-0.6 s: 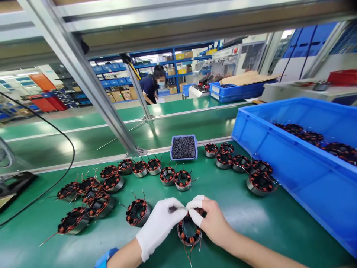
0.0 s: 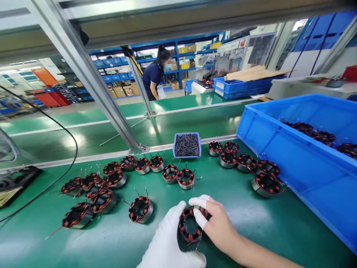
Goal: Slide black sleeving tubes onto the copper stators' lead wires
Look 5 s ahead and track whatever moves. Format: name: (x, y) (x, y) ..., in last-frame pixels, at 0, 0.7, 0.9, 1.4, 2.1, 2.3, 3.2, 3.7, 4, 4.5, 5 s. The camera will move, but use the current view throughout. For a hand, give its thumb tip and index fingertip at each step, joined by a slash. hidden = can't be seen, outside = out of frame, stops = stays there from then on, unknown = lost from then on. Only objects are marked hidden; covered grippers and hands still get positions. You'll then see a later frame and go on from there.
copper-wound stator: (191, 225) (188, 228) (188, 226) (187, 225) (195, 237) (193, 233) (198, 230) (191, 227) stops
black sleeving tubes: hidden hidden hidden hidden hidden hidden hidden hidden hidden (171, 137) (113, 197)
black sleeving tubes: hidden hidden hidden hidden hidden hidden hidden hidden hidden (188, 138) (131, 187)
left hand: (191, 251)/(184, 205) (189, 243)/(185, 205) (187, 243)/(188, 206) (185, 253)/(191, 199) (198, 236)/(203, 222) (196, 227)/(195, 218) (204, 258)/(193, 193) (180, 148)/(183, 143) (186, 144)/(185, 142) (171, 140)/(174, 141) (107, 198)/(114, 199)
right hand: (197, 211)/(187, 207) (201, 219)/(192, 218) (197, 211)/(188, 211) (205, 202)/(200, 203) (204, 228)/(202, 224) (203, 220)/(203, 220) (205, 211)/(210, 219) (194, 148)/(191, 141) (194, 143)/(191, 143) (189, 139)/(186, 140) (136, 183)/(130, 187)

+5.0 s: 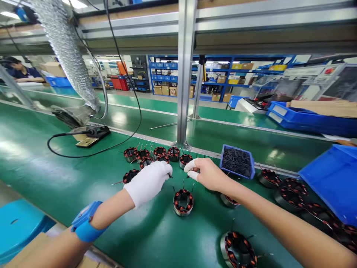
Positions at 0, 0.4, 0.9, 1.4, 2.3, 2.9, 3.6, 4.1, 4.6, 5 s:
black sleeving tubes: (170, 176) (170, 181) hidden hidden hidden (173, 186) (213, 203) (235, 215) (242, 209) (240, 204)
black sleeving tubes: (187, 176) (183, 179) (183, 179) (183, 182) (193, 183) hidden hidden hidden hidden (257, 212)
left hand: (166, 175)/(170, 178) (161, 178)/(165, 181) (159, 177)/(164, 179) (163, 177)/(167, 182) (164, 179)/(167, 185) (169, 187)/(173, 188) (209, 198)/(212, 201) (230, 211)/(235, 217) (241, 209)/(245, 209) (239, 205)/(242, 206)
right hand: (192, 174)/(186, 175) (186, 175)/(181, 175) (187, 174)/(180, 175) (186, 178)/(180, 176) (196, 178)/(191, 175) (193, 181)/(189, 177) (231, 199)/(224, 188) (263, 225)/(255, 209) (253, 227)/(248, 208) (263, 219)/(256, 214)

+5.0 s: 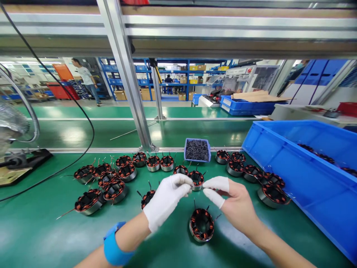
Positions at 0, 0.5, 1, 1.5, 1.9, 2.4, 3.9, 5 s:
copper-wound stator: (201, 226) (201, 226) (201, 226) (201, 226) (201, 226) (201, 226) (198, 211) hidden
copper-wound stator: (148, 199) (148, 199) (148, 199) (148, 199) (148, 199) (148, 199) (161, 179) (149, 173)
black sleeving tubes: (203, 188) (225, 208) (225, 211) (221, 213) hidden hidden hidden hidden
left hand: (191, 188)/(194, 188) (189, 194)/(201, 182) (191, 193)/(202, 181) (194, 197)/(201, 180) (196, 208)/(196, 187) (143, 194)/(137, 180) (157, 189)/(143, 166) (145, 181)/(151, 168)
right hand: (208, 192)/(203, 190) (228, 209)/(222, 206) (225, 209)/(223, 209) (221, 211)/(221, 210) (214, 217)/(217, 216) (186, 191)/(182, 181) (206, 222)/(191, 216) (192, 190)/(185, 173)

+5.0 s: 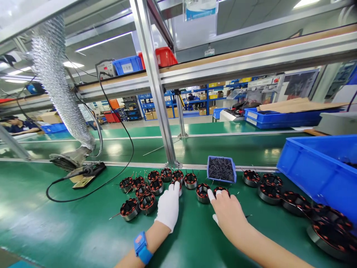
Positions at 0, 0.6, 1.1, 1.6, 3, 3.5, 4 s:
copper-wound stator: (176, 188) (188, 193) (190, 197) (192, 170) (181, 140) stops
copper-wound stator: (204, 193) (204, 193) (205, 199) (206, 174) (187, 138) stops
copper-wound stator: (221, 194) (222, 195) (225, 194) (231, 202) (197, 142) stops
copper-wound stator: (178, 176) (178, 176) (178, 176) (178, 176) (180, 170) (224, 136) (212, 145)
copper-wound stator: (191, 180) (191, 180) (191, 180) hidden (189, 175) (236, 139) (219, 146)
left hand: (172, 196)/(178, 183) (192, 206)/(201, 188) (202, 209)/(202, 199) (199, 187)/(200, 180) (188, 187)/(189, 183) (241, 148)/(235, 145) (199, 158)/(200, 160)
right hand: (218, 211)/(210, 191) (223, 214)/(221, 203) (233, 206)/(227, 201) (244, 208)/(238, 210) (202, 189)/(194, 185) unknown

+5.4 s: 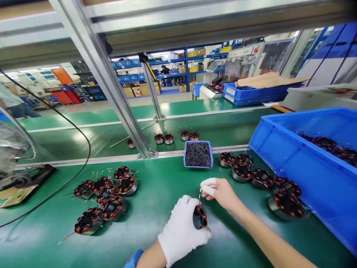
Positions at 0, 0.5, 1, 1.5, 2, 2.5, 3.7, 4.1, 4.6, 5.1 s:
left hand: (206, 230)/(201, 210) (201, 231)/(202, 209) (201, 233)/(202, 209) (200, 233)/(203, 211) (199, 234)/(203, 206) (201, 236)/(208, 210) (200, 242)/(187, 191) (202, 241)/(188, 192) (192, 204)/(193, 208) (189, 207)/(193, 210)
right hand: (202, 190)/(200, 188) (202, 191)/(200, 190) (202, 191)/(202, 194) (199, 196)/(205, 202) (209, 194)/(203, 193) (205, 202)/(206, 205) (200, 204)/(203, 212) (203, 207)/(206, 216) (199, 209)/(193, 207) (199, 207)/(193, 210)

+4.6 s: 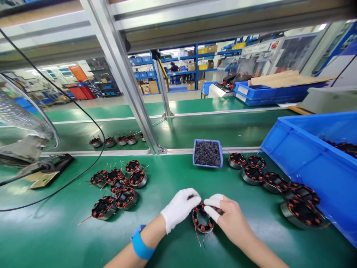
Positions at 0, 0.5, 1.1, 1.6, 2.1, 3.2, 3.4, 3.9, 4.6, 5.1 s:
copper-wound stator: (204, 219) (204, 220) (203, 219) (203, 219) (190, 223) (192, 212) (191, 204) (178, 165) stops
copper-wound stator: (127, 198) (127, 198) (127, 198) (127, 198) (127, 198) (127, 198) (127, 198) (126, 201) (170, 215) (188, 233)
left hand: (201, 200)/(202, 204) (198, 203)/(202, 206) (203, 207)/(201, 202) (210, 240)/(215, 210) (193, 215)/(186, 213) (198, 249)/(182, 192) (195, 227)/(178, 182) (129, 208)/(123, 202) (175, 232)/(172, 222) (193, 224)/(184, 217)
right hand: (208, 206)/(202, 204) (209, 205)/(202, 207) (208, 205)/(202, 207) (223, 195)/(221, 199) (199, 206)/(198, 209) unknown

